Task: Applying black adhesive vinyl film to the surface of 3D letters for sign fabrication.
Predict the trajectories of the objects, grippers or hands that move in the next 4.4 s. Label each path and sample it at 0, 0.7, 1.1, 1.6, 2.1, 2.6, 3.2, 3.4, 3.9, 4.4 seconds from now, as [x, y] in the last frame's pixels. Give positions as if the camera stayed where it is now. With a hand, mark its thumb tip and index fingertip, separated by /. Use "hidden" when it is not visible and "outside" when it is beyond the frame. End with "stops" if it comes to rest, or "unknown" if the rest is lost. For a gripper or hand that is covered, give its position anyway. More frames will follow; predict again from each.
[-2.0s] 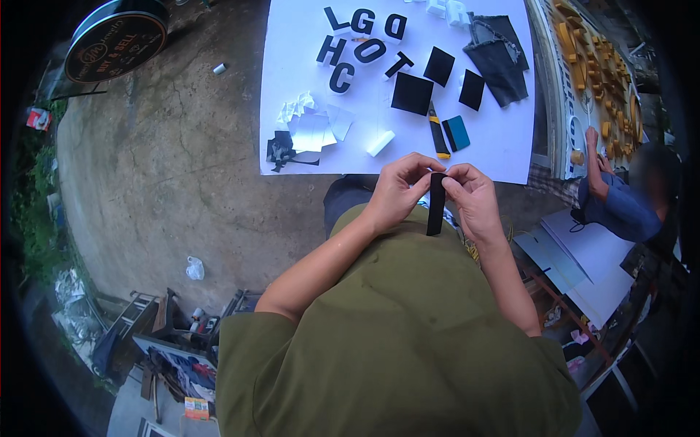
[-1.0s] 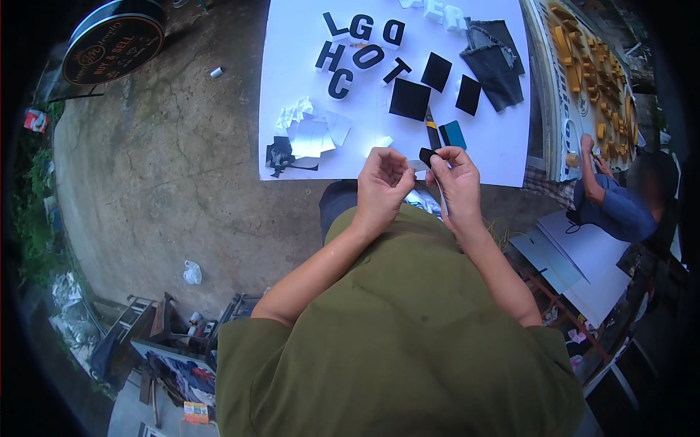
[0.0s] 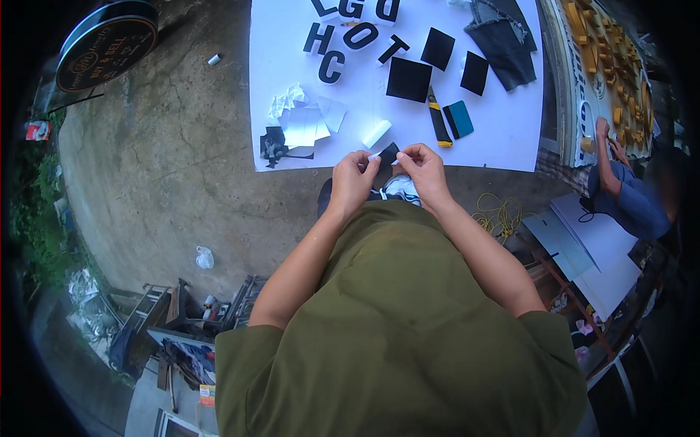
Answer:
black vinyl strip: [386, 158] [377, 134] [377, 135] [377, 134] [375, 136] stops
left hand: [376, 158]/[373, 163] [371, 137]/[360, 143] [371, 138]/[360, 143] [372, 137]/[361, 143] [371, 137]/[360, 144] [369, 144]/[365, 157] [365, 149]/[361, 156] stops
right hand: [398, 154]/[400, 154] [387, 130]/[388, 131] [387, 131]/[388, 132] [385, 128]/[391, 127] [380, 124]/[382, 124] [380, 124]/[384, 125] [382, 122]/[387, 124] [382, 122]/[388, 124] [379, 126]/[391, 123] [370, 139]/[389, 123]

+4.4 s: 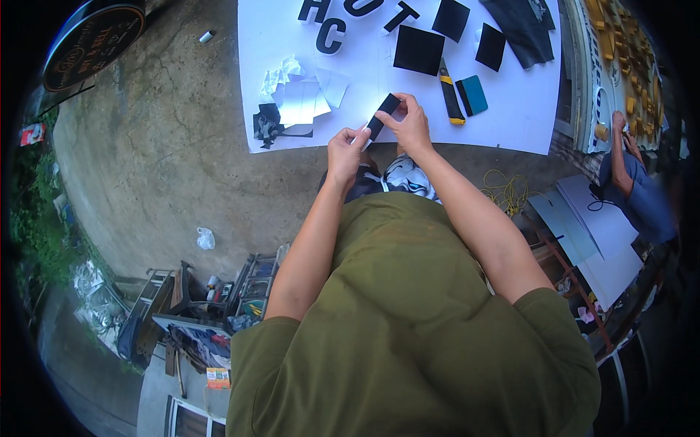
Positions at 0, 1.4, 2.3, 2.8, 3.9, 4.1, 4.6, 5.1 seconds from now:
teal squeegee: [471, 95] [471, 95] [470, 94] [448, 96] [404, 105] [392, 120] [381, 164] [489, 129]
left hand: [368, 129]/[366, 138] [382, 102]/[368, 85] [369, 123]/[357, 118] [372, 120]/[367, 121] [367, 111]/[359, 116] [384, 96]/[368, 86] [386, 99]/[372, 87] [384, 135]/[364, 110]
right hand: [375, 114]/[395, 97] [371, 116]/[401, 93] [466, 99]/[489, 88] [442, 106]/[451, 99] [418, 106]/[412, 98] [406, 125]/[398, 115] [394, 161]/[387, 154] [481, 130]/[486, 127]

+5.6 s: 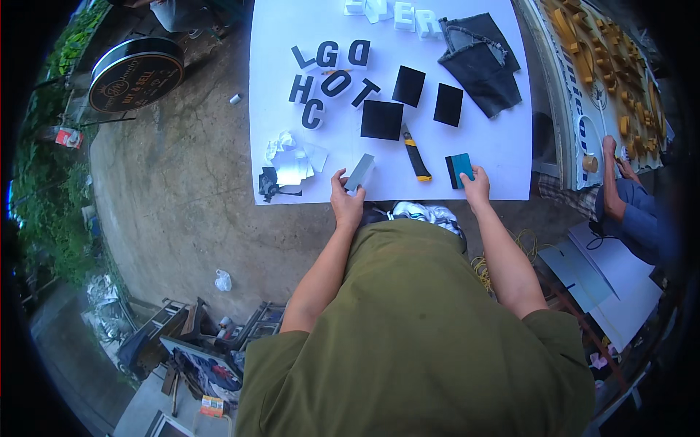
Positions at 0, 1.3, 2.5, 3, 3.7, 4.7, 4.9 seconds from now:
black vinyl strip: [359, 173] [285, 45] [312, 24] stops
white 3D letter I: [361, 174] [287, 48] [314, 26] stops
white 3D letter L: [354, 7] [354, 7] [354, 7] [364, 7] [355, 2] [345, 163] [374, 209]
black vinyl sheet with white backing: hidden [357, 7] [357, 7] [365, 8] [362, 3] [369, 166] [407, 232]
left hand: [359, 186]/[344, 169] [285, 67]/[282, 52] [364, 10]/[341, 5] [359, 11]/[349, 9] [359, 11]/[354, 9] [365, 158]/[372, 141] [389, 194]/[397, 177]
right hand: [462, 173]/[470, 167] [473, 197]/[483, 191] [446, 227]/[454, 225] [438, 265]/[444, 266] [448, 258]/[453, 258] [418, 186]/[405, 160] [420, 221]/[408, 215]

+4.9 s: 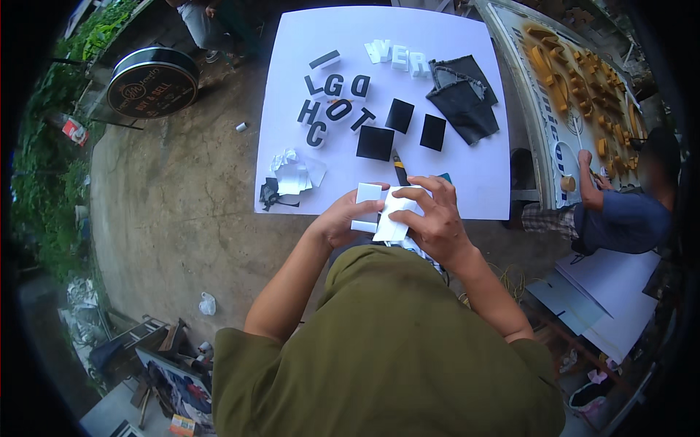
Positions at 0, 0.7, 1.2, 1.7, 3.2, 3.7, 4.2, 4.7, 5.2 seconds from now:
white 3D letter L: [367, 206] [391, 253] [336, 233] [322, 218] [334, 208] [324, 220] [329, 218] [339, 222] [332, 230]
black vinyl sheet with white backing: [396, 215] [471, 249] [424, 226] [408, 214] [395, 194] [343, 207] [347, 203] [352, 199] [345, 205]
yellow and black utility knife: [400, 172] [400, 172] [400, 172] [400, 172] [400, 172] [400, 172] [417, 176] [367, 230] [355, 239]
left hand: [380, 197]/[387, 188] [391, 234]/[387, 208] [353, 246]/[350, 200] [327, 193]/[352, 195] [336, 202]/[362, 192] [326, 216]/[340, 217] [327, 219]/[343, 214] [348, 222]/[363, 216] [338, 227]/[354, 222]
right hand: [407, 218]/[396, 208] [465, 241]/[471, 236] [427, 222]/[436, 217] [412, 214]/[422, 211] [402, 194]/[408, 189] [368, 193]/[370, 194] [411, 187]/[423, 177] [374, 246]/[370, 206] [361, 256]/[356, 218]

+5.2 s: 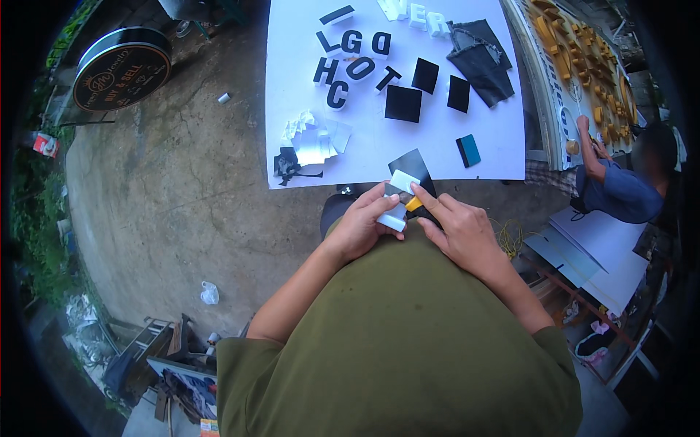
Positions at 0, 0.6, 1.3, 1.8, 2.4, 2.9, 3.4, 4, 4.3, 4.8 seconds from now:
white 3D letter L: [397, 200] [391, 200] [392, 201] [391, 202] [394, 197] [387, 186] [385, 177] [381, 190] [383, 197] [384, 202]
black vinyl sheet with white backing: [412, 172] [407, 169] [408, 172] [407, 172] [404, 172] [396, 162] [394, 157] [394, 162] [397, 170] [395, 171]
yellow and black utility knife: [421, 208] [415, 207] [416, 208] [414, 212] [413, 202] [407, 198] [405, 190] [403, 199] [406, 209] [407, 209]
left hand: [395, 195]/[406, 188] [390, 192]/[402, 186] [391, 190]/[403, 186] [390, 197]/[400, 185] [390, 186]/[399, 184] [386, 181]/[396, 173] [383, 175]/[394, 170] [380, 182]/[391, 176] [381, 190]/[394, 180] [382, 192]/[393, 183]
right hand: [423, 225]/[417, 185] [419, 223]/[412, 182] [420, 223]/[412, 183] [418, 227]/[410, 187] [416, 218]/[411, 183] [412, 211]/[404, 178] [409, 205]/[403, 171] [408, 213]/[401, 176] [409, 222]/[402, 184] [411, 223]/[403, 184]

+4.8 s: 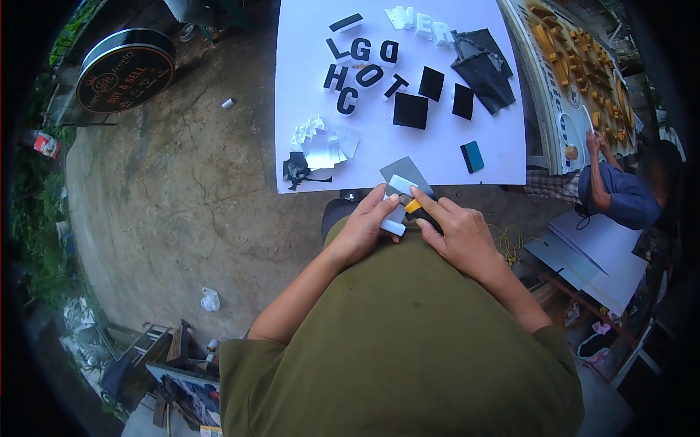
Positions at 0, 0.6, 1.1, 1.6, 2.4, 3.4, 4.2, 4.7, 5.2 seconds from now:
white 3D letter L: [396, 205] [396, 204] [396, 203] [397, 201] [398, 203] [396, 204] [400, 195] [405, 198] [406, 180]
black vinyl sheet with white backing: [407, 176] [407, 173] [406, 173] [408, 171] [408, 172] [406, 173] [393, 164] [403, 166] [395, 155]
yellow and black utility knife: [420, 212] [418, 211] [418, 208] [418, 210] [420, 209] [418, 211] [443, 165] [444, 150] [460, 162]
left hand: [395, 195]/[404, 188] [394, 193]/[405, 189] [393, 190]/[404, 188] [393, 192]/[405, 186] [395, 191]/[407, 189] [393, 191]/[405, 192] [421, 211]/[401, 184] [427, 224]/[404, 187] [401, 202]/[395, 159]
right hand: [422, 225]/[415, 188] [422, 224]/[414, 188] [423, 221]/[413, 185] [422, 223]/[412, 186] [424, 222]/[414, 186] [422, 224]/[412, 187] [422, 186]/[439, 141] [421, 169]/[435, 129] [440, 176]/[452, 139]

